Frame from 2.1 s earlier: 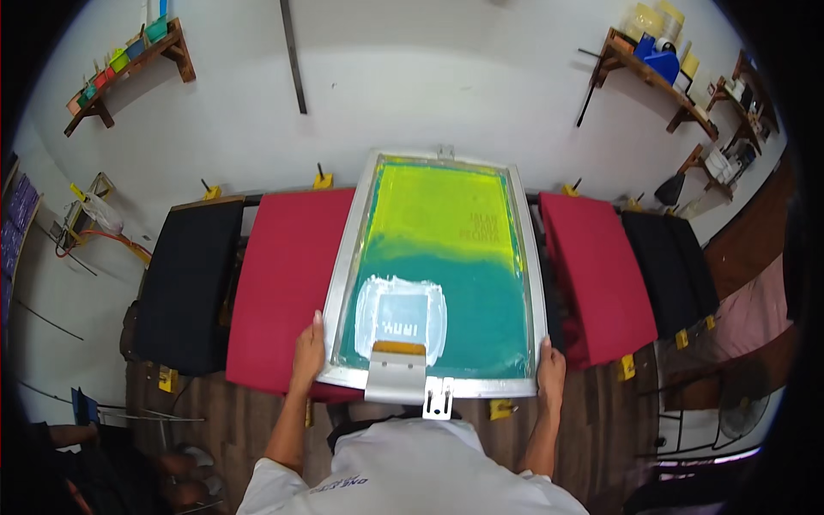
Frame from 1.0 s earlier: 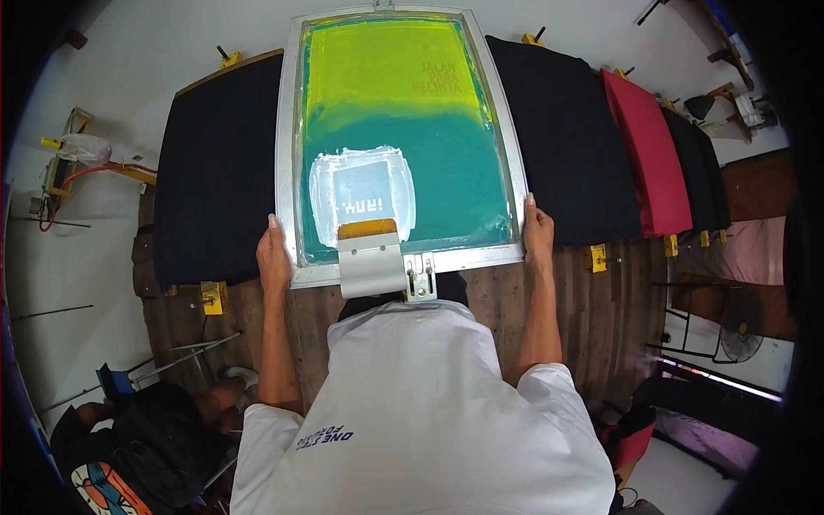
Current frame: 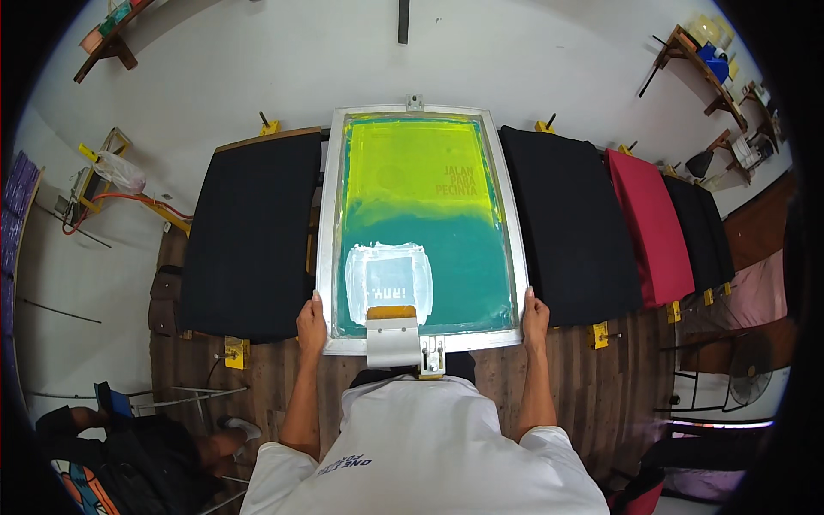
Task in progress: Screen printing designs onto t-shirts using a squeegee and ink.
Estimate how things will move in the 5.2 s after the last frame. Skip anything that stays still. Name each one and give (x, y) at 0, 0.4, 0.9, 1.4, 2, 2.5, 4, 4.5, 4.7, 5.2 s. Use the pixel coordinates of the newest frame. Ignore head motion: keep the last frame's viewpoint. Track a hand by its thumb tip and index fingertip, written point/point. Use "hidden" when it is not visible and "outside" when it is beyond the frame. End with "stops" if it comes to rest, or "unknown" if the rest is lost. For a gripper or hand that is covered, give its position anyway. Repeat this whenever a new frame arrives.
metal-handled squeegee with yellow blade: (393, 337) (393, 337) (393, 337) (393, 330) (382, 261) (375, 288) (390, 270) (398, 326) (393, 280) (395, 335)
left hand: (316, 293)/(321, 305) (314, 296)/(321, 310) (324, 301)/(313, 287) (380, 352)/(391, 319) (363, 270)/(375, 263) (354, 293)/(370, 282) (374, 282)/(383, 274) (378, 329)/(395, 314) (372, 287)/(388, 277) (370, 341)/(389, 320)
right hand: (530, 288)/(520, 306) (527, 291)/(521, 304) (449, 335)/(453, 305) (415, 348)/(405, 324) (398, 274)/(392, 260) (393, 295)/(387, 283) (409, 283)/(401, 270) (419, 336)/(404, 316) (415, 288)/(401, 276) (414, 346)/(402, 326)

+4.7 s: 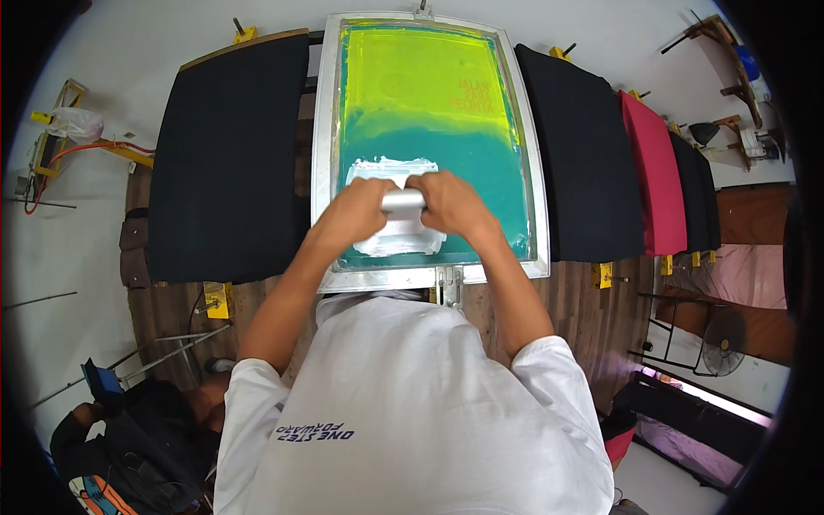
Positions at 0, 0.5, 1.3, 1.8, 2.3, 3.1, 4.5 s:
metal-handled squeegee with yellow blade: (403, 201) (406, 267) (405, 223) (406, 261) (400, 226) (397, 238) (395, 222)
left hand: (378, 210)/(396, 197) (378, 276)/(400, 249) (377, 231)/(402, 215) (376, 280)/(403, 247) (369, 248)/(392, 215) (367, 260)/(387, 232) (370, 236)/(390, 208)
right hand: (430, 212)/(413, 196) (427, 280)/(414, 257) (433, 236)/(414, 214) (431, 277)/(415, 249) (424, 244)/(411, 216) (406, 251)/(399, 231) (412, 231)/(402, 214)

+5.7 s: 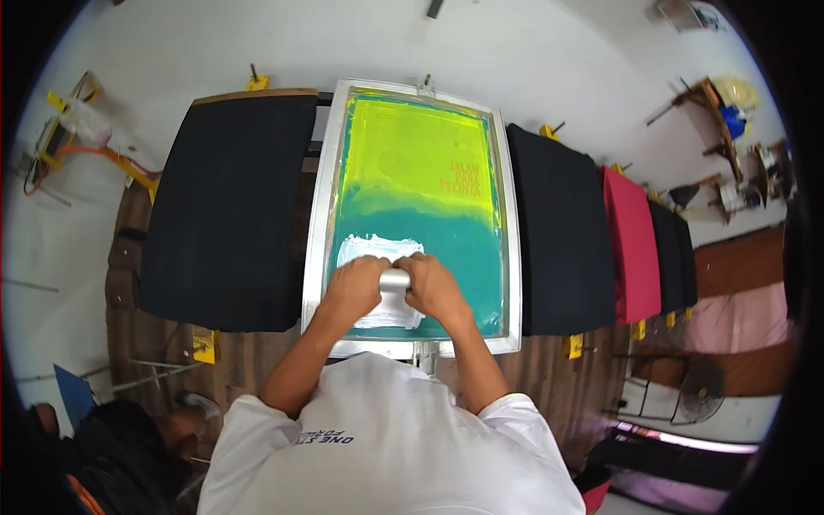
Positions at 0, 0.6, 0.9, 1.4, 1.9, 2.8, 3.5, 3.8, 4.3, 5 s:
metal-handled squeegee with yellow blade: (394, 278) (404, 312) (399, 280) (403, 292) (398, 329) (399, 320) (397, 269) (396, 291) (394, 325) (371, 304)
left hand: (371, 285)/(387, 272) (378, 317)/(391, 304) (372, 287)/(390, 267) (379, 302)/(391, 286) (373, 338)/(386, 317) (374, 326)/(385, 313) (366, 274)/(384, 260) (366, 297)/(386, 279) (363, 331)/(379, 318) (337, 321)/(364, 294)
right hand: (412, 288)/(398, 269) (421, 322)/(403, 298) (416, 290)/(400, 265) (422, 306)/(405, 282) (416, 342)/(398, 313) (420, 329)/(399, 308) (414, 277)/(399, 259) (414, 299)/(399, 278) (413, 331)/(397, 315) (379, 315)/(378, 299)

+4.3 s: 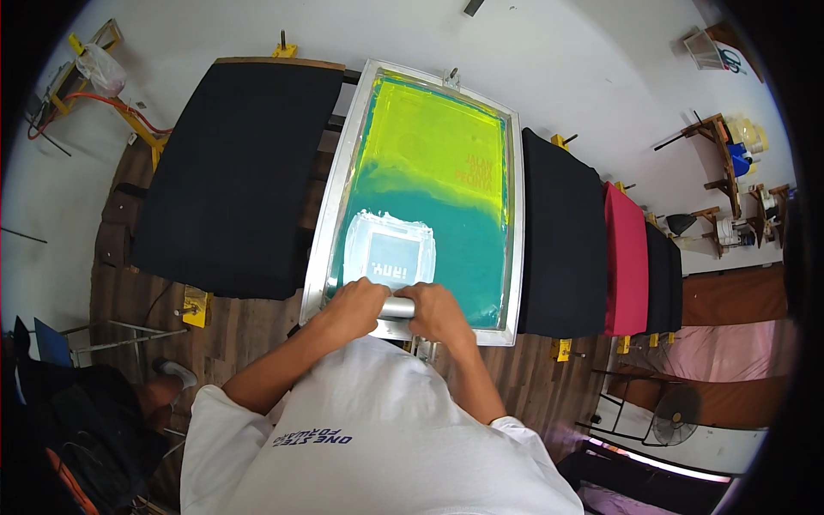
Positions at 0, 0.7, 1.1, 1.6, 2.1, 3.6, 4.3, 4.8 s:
metal-handled squeegee with yellow blade: (397, 305) (376, 281) (382, 278) (391, 256) (386, 309) (398, 256) (390, 250) (385, 312)
left hand: (366, 307)/(382, 297) (340, 295)/(371, 270) (362, 287)/(382, 267) (363, 258)/(393, 241) (358, 309)/(385, 288) (376, 243)/(406, 245) (366, 259)/(391, 239) (358, 317)/(385, 294)
right hand: (415, 313)/(401, 295) (383, 293)/(384, 276) (398, 298)/(391, 272) (412, 266)/(401, 249) (407, 319)/(396, 293) (410, 282)/(413, 259) (411, 263)/(400, 247) (406, 323)/(396, 299)

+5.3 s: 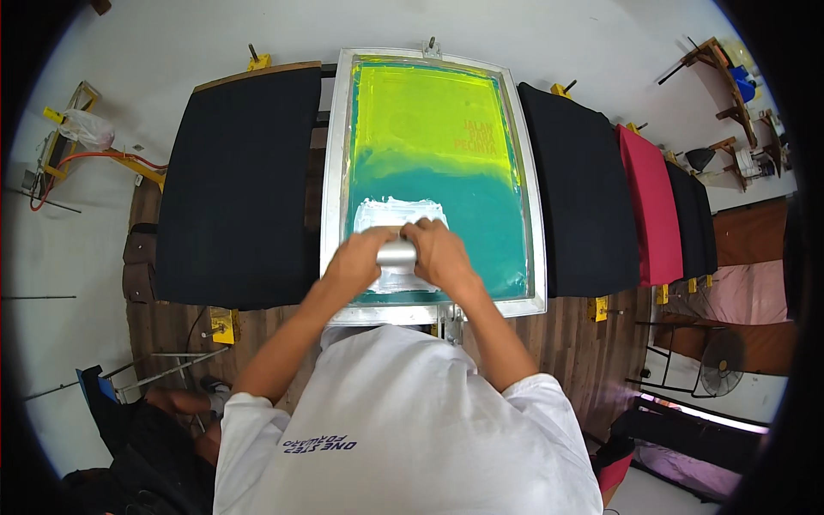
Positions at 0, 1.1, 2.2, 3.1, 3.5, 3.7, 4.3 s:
metal-handled squeegee with yellow blade: (397, 251) (401, 227) (408, 292) (404, 293) (404, 272) (407, 258) (394, 273)
left hand: (374, 260)/(394, 238) (375, 235)/(395, 217) (382, 299)/(400, 278) (383, 295)/(397, 276) (389, 278)/(414, 254) (374, 268)/(405, 240) (367, 280)/(392, 259)
right hand: (420, 257)/(409, 240) (423, 234)/(410, 219) (425, 304)/(418, 284) (422, 297)/(412, 278) (429, 283)/(422, 265) (420, 269)/(418, 246) (414, 295)/(397, 265)

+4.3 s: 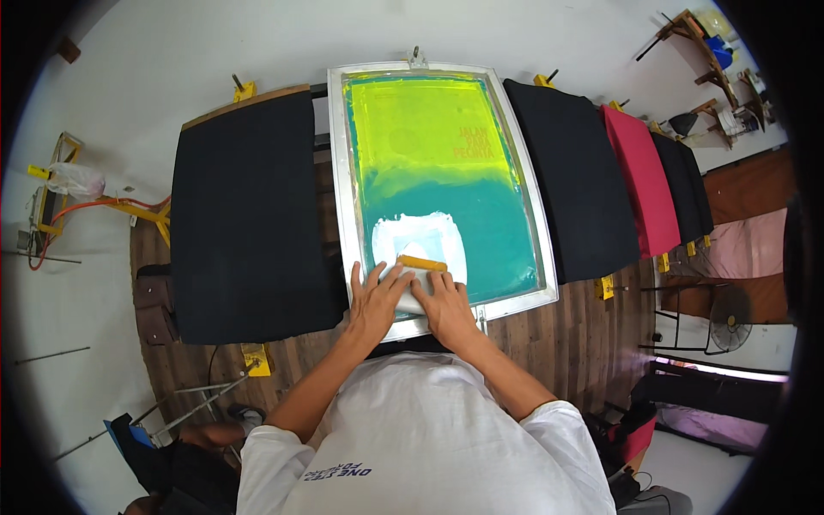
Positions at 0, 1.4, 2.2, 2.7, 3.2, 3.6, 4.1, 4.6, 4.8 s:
metal-handled squeegee with yellow blade: (415, 286) (411, 268) (423, 267) (422, 269) (408, 264) (418, 285) (427, 280) (430, 273) (417, 244)
left hand: (389, 296)/(410, 273) (380, 288)/(400, 258) (401, 289)/(410, 259) (387, 283)/(415, 257) (397, 283)/(406, 256) (408, 302)/(417, 273) (426, 297)/(435, 268) (410, 294)/(425, 260) (393, 259)/(405, 231)
right hand: (436, 304)/(416, 278) (433, 272)/(410, 257) (452, 266)/(425, 258) (427, 289)/(419, 267) (437, 287)/(415, 267) (447, 310)/(425, 283) (452, 309)/(437, 279) (454, 286)/(431, 268) (441, 246)/(420, 234)

